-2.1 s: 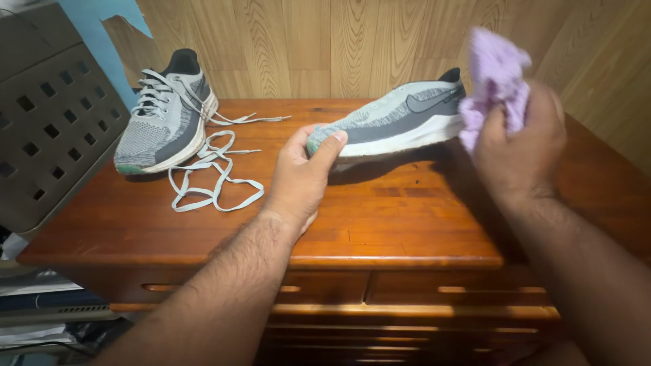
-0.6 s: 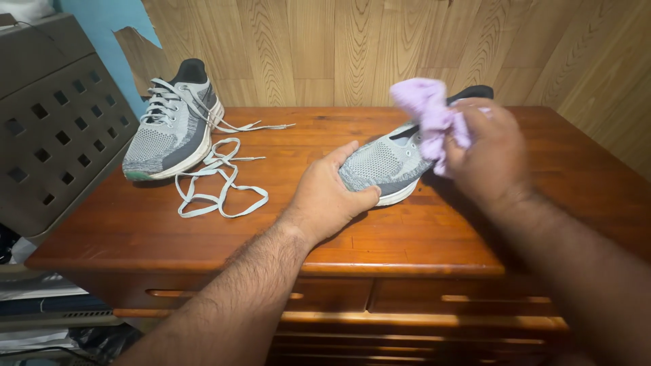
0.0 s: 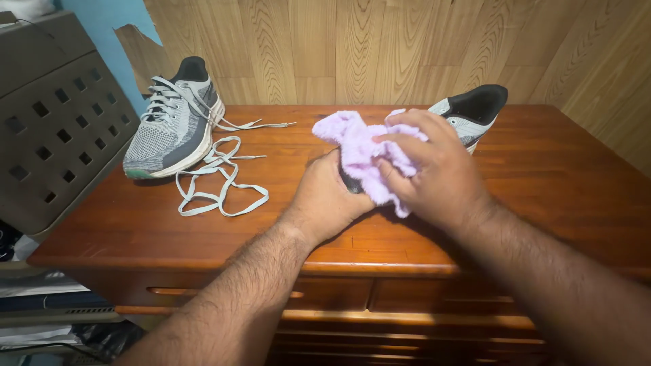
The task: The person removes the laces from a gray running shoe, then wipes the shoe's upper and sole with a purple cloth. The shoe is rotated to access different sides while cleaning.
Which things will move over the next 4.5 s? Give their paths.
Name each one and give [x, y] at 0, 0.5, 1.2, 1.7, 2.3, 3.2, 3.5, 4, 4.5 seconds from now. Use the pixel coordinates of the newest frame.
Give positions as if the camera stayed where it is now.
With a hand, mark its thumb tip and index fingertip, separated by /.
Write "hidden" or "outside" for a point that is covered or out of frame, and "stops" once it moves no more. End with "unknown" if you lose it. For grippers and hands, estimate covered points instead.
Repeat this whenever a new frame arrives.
gray unlaced running shoe: [456, 120] [409, 154] [394, 165] [398, 175] [416, 155] [425, 153] stops
purple cloth: [366, 153] [430, 115] [395, 124] [386, 115] [435, 106] [456, 106] [449, 88] [438, 123] [481, 84]
left hand: [386, 191]/[381, 156] [381, 192]/[358, 146] [384, 189]/[358, 140] [383, 186]/[369, 131] [382, 176]/[368, 132] [380, 175]/[367, 133] [376, 174]/[365, 131] [376, 174]/[365, 130] [363, 171]/[356, 132]
right hand: [380, 166]/[377, 142] [441, 121]/[453, 104] [419, 142]/[409, 110] [418, 117]/[415, 90] [451, 127]/[455, 94] [478, 124]/[476, 90] [472, 99]/[468, 67] [457, 139]/[454, 105] [508, 100]/[501, 70]

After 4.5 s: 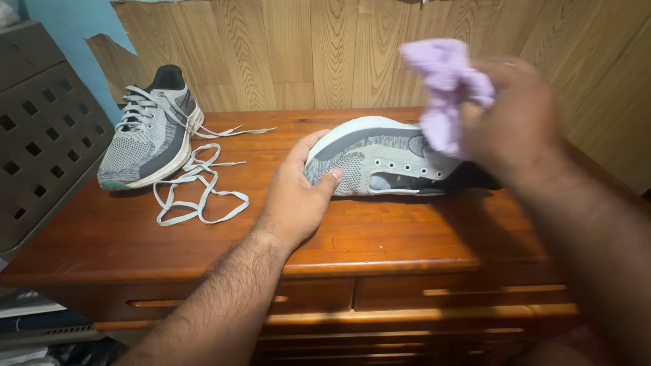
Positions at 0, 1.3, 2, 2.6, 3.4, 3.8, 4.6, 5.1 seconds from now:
gray unlaced running shoe: [397, 157] [379, 158] [378, 161] [378, 151] [378, 152] [385, 151] [384, 152] [441, 142]
purple cloth: [446, 86] [411, 114] [405, 133] [481, 122] [440, 125] [431, 92] [467, 134] [328, 139]
left hand: [339, 173]/[331, 136] [337, 161]/[329, 142] [341, 164]/[333, 141] [319, 156]/[312, 136] [323, 159]/[318, 137] [325, 155]/[321, 134] [324, 158]/[320, 136] [321, 159]/[316, 135]
right hand: [471, 101]/[463, 72] [432, 133]/[431, 93] [415, 138]/[428, 126] [482, 124]/[499, 102] [455, 132]/[448, 107] [440, 96]/[439, 69] [481, 142]/[469, 119] [361, 145]/[330, 118]

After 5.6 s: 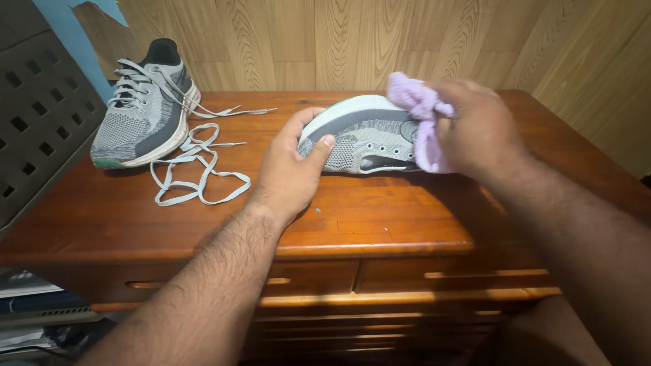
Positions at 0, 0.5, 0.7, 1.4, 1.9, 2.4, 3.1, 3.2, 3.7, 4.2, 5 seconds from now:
gray unlaced running shoe: [389, 134] [392, 132] [449, 122] [392, 133] [386, 133] [359, 145] [401, 131] [399, 131] [361, 142] [396, 128] [385, 130]
purple cloth: [420, 112] [437, 87] [329, 122] [460, 106] [440, 75] [371, 112] [490, 109] [471, 89] [381, 120] [491, 104] [429, 104]
right hand: [445, 114]/[432, 88] [452, 83]/[444, 51] [338, 143]/[334, 108] [461, 108]/[475, 97] [444, 78]/[461, 37] [378, 128]/[368, 88] [497, 112]/[496, 88] [475, 84]/[478, 61] [389, 137]/[381, 96] [494, 98]/[495, 79] [435, 109]/[433, 88]

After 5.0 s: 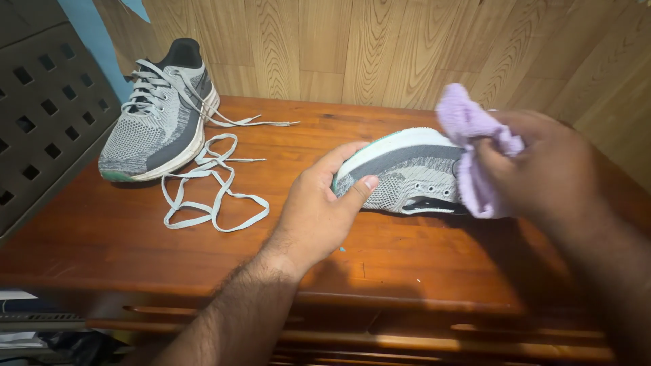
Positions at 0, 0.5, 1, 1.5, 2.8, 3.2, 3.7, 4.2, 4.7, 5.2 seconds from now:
gray unlaced running shoe: [429, 171] [437, 172] [376, 182] [440, 172] [437, 171] [491, 170] [426, 168] [440, 170] [385, 182] [444, 172]
purple cloth: [476, 140] [533, 104] [401, 152] [548, 163] [545, 118] [359, 161] [466, 125] [548, 93] [395, 147] [535, 151]
left hand: [374, 181]/[370, 148] [372, 177]/[369, 148] [371, 178]/[371, 148] [374, 179]/[370, 149] [375, 178]/[371, 148] [365, 185]/[369, 162] [377, 178]/[375, 147] [379, 181]/[376, 151] [378, 179]/[374, 145] [382, 182]/[377, 152]
right hand: [482, 147]/[482, 122] [541, 103]/[558, 85] [413, 161]/[403, 128] [558, 166]/[561, 167] [550, 124]/[549, 127] [362, 180]/[365, 140] [458, 135]/[473, 125] [545, 88]/[570, 49] [422, 154]/[390, 125] [546, 149]/[537, 130]

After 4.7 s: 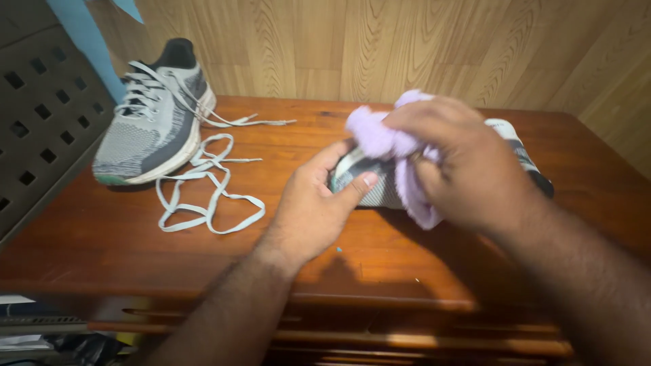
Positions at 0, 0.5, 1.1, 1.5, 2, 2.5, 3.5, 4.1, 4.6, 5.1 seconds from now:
gray unlaced running shoe: [384, 181] [445, 169] [389, 182] [398, 179] [443, 167] [400, 179] [450, 169] [509, 159] [445, 169] [446, 170]
purple cloth: [395, 144] [542, 146] [404, 143] [424, 147] [552, 156] [432, 140] [551, 160] [387, 153] [512, 132] [570, 143]
left hand: [377, 178]/[373, 143] [381, 181]/[376, 150] [380, 181]/[375, 153] [382, 183]/[379, 154] [382, 184]/[379, 155] [381, 183]/[377, 154] [386, 187]/[380, 156] [381, 186]/[377, 165] [387, 186]/[384, 156] [381, 184]/[376, 155]
right hand: [423, 152]/[388, 122] [553, 144]/[543, 125] [405, 154]/[400, 120] [424, 158]/[427, 128] [549, 141]/[554, 133] [438, 139]/[429, 108] [549, 142]/[543, 140] [404, 165]/[383, 135] [524, 124]/[523, 107] [583, 129]/[588, 128]

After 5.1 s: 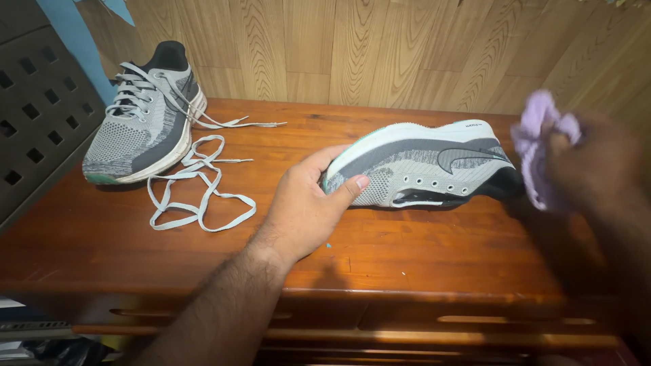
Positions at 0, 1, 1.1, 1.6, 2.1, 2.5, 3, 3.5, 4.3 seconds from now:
gray unlaced running shoe: [425, 166] [422, 167] [425, 166] [423, 166] [376, 177] [419, 166] [422, 167] [357, 183] [424, 168]
purple cloth: [539, 142] [503, 133] [513, 145] [488, 97] [401, 145] [487, 136] [495, 93] [367, 147] [542, 143]
right hand: [550, 130]/[555, 128] [487, 121]/[518, 118] [498, 131]/[521, 127] [476, 86]/[495, 72] [380, 140]/[386, 116] [487, 122]/[502, 122] [493, 70]/[507, 55] [356, 140]/[353, 119] [541, 127]/[557, 127]

